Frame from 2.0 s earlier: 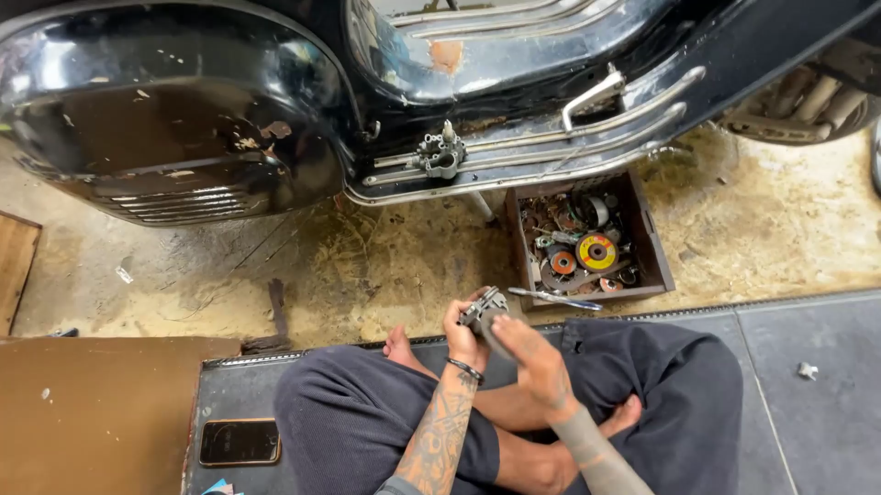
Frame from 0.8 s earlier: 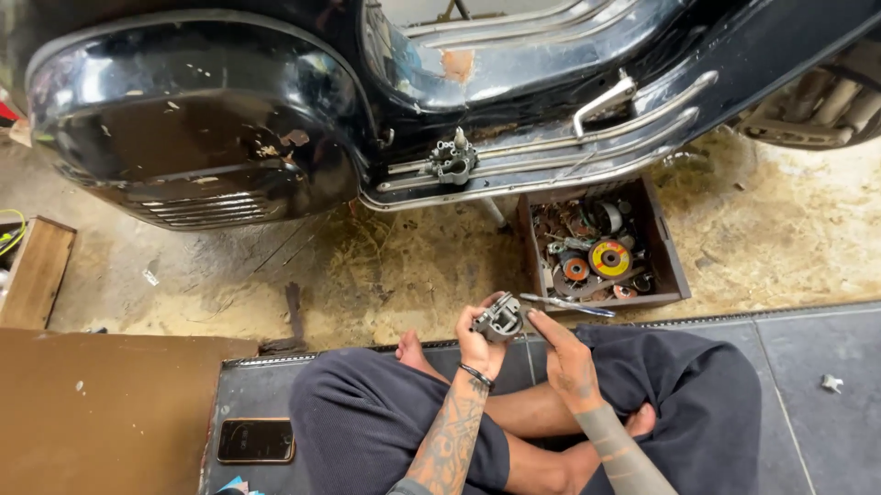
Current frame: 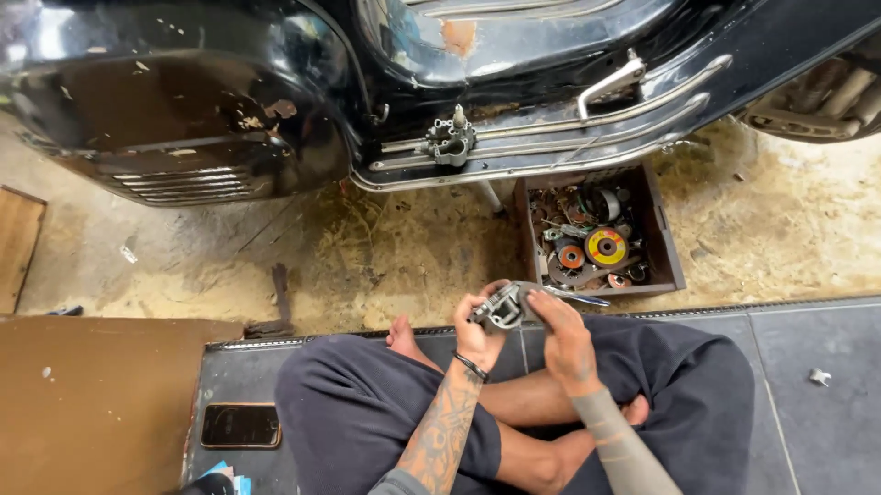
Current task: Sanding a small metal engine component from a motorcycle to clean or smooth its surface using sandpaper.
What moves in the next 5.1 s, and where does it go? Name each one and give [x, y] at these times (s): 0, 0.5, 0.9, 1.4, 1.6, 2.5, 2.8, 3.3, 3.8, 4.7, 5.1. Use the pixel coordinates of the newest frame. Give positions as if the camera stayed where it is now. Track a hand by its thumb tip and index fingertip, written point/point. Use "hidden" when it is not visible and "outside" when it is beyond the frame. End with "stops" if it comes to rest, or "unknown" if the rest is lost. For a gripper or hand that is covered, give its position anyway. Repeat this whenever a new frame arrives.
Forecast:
small metal carburetor part: [500, 305] [493, 296] [501, 304] [484, 312] [487, 314] [479, 319] [482, 312] stops
grey abrasive disc with blue label: [531, 302] [503, 338] [545, 292] [508, 333] [510, 356] [497, 340] [494, 341] [505, 331] [506, 333] [496, 340] [507, 329]
left hand: [484, 301]/[504, 280] [475, 297]/[497, 277] [482, 294]/[507, 281] [473, 302]/[491, 291] [476, 302]/[494, 295] [471, 310]/[485, 302] [473, 306]/[484, 303] [473, 307]/[487, 301] [469, 307]/[488, 296] stops
right hand: [557, 319]/[528, 297] [530, 347]/[503, 327] [573, 312]/[553, 280] [536, 355]/[508, 319] [539, 365]/[508, 340] [519, 354]/[490, 331] [509, 356]/[485, 335] [522, 344]/[501, 319] [518, 343]/[501, 318] [516, 350]/[491, 329] [525, 347]/[501, 317]

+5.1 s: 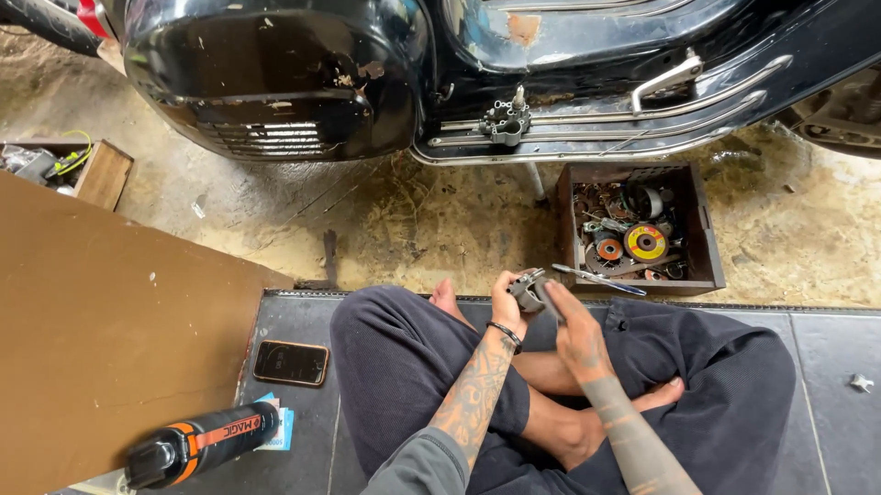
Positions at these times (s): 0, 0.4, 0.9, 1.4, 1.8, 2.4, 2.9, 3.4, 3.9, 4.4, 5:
grey abrasive disc with blue label: [549, 298] [556, 298] [541, 315] [546, 309] [542, 313] [542, 313] [550, 303] [537, 318] [549, 302] [542, 317] [548, 320]
right hand: [565, 318]/[544, 287] [567, 317]/[557, 286] [550, 322]/[535, 298] [554, 321]/[540, 292] [546, 327]/[541, 300] [543, 322]/[535, 296] [551, 315]/[545, 286] [544, 329]/[524, 301] [559, 318]/[546, 290] [554, 331]/[534, 303] [561, 331]/[537, 306]

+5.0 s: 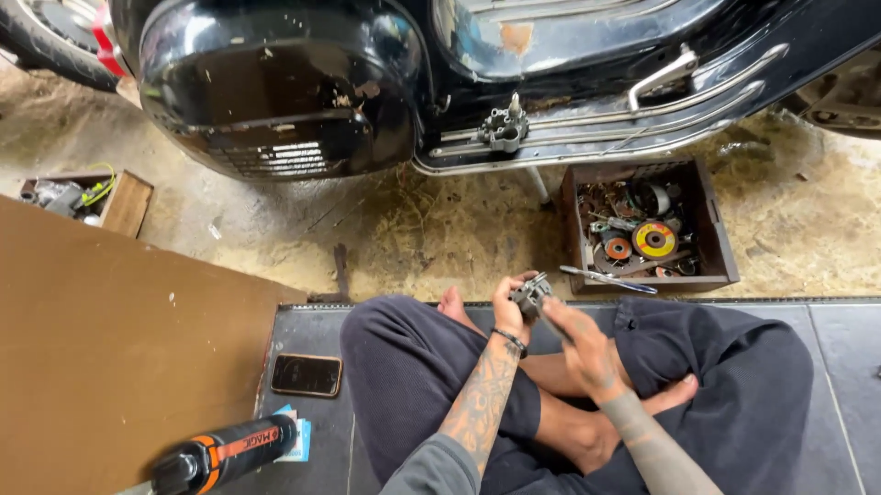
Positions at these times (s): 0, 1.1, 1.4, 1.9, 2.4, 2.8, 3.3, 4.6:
right hand: [567, 330]/[541, 307] [568, 320]/[547, 287] [573, 327]/[551, 290] [564, 334]/[540, 299] [572, 321]/[551, 289] [568, 324]/[543, 307] [573, 333]/[549, 298] [563, 327]/[541, 301]

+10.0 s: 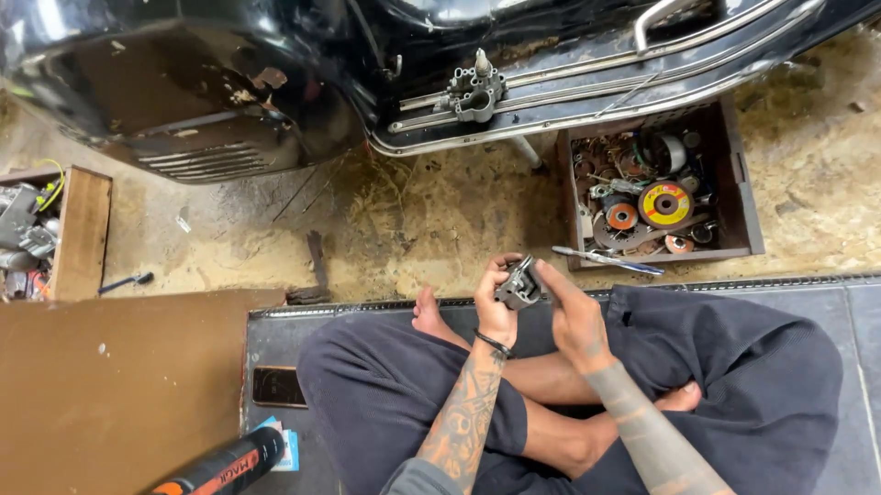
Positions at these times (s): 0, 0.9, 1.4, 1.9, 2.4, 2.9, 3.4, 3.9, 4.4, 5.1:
small metal carburetor part: [518, 283] [515, 284] [509, 279] [510, 277] [503, 275] [510, 271] [511, 271] [516, 272] [518, 281] [535, 290]
grey abrasive disc with blue label: [544, 282] [541, 282] [528, 301] [519, 296] [563, 327] [524, 316] [573, 261] [582, 304] [559, 304] [570, 315]
left hand: [506, 276]/[515, 258] [500, 278]/[514, 258] [493, 275]/[509, 255] [496, 274]/[512, 253] [479, 271]/[497, 252] [492, 275]/[512, 247] [490, 273]/[510, 242] [499, 277]/[508, 237] [500, 279]/[513, 234] [528, 268]/[541, 245]
right hand: [567, 299]/[536, 267] [554, 288]/[537, 266] [554, 309]/[522, 292] [543, 318]/[518, 303] [562, 330]/[548, 320] [554, 329]/[515, 325] [604, 285]/[574, 257] [584, 306]/[580, 309] [581, 315]/[563, 297] [574, 299]/[574, 269]

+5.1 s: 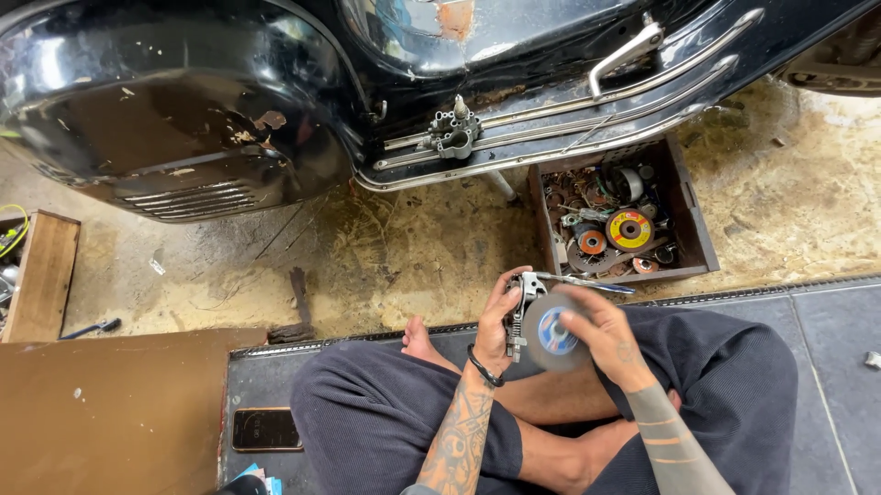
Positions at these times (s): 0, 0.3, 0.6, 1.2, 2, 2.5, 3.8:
small metal carburetor part: [522, 309] [525, 312] [526, 313] [530, 316] [531, 325] [534, 335] [530, 327]
grey abrasive disc with blue label: [556, 331] [567, 329] [572, 318] [575, 305] [572, 314] [572, 311] [565, 316]
left hand: [515, 289]/[525, 267] [525, 291]/[535, 270] [524, 287]/[535, 269] [535, 295]/[543, 272] [539, 307]/[554, 279] [550, 304]/[555, 286] [544, 300]/[547, 283]
right hand: [559, 316]/[556, 288] [563, 317]/[557, 288] [576, 304]/[572, 278] [587, 294]/[587, 269] [579, 299]/[574, 276] [582, 297]/[581, 275] [557, 311]/[563, 282]

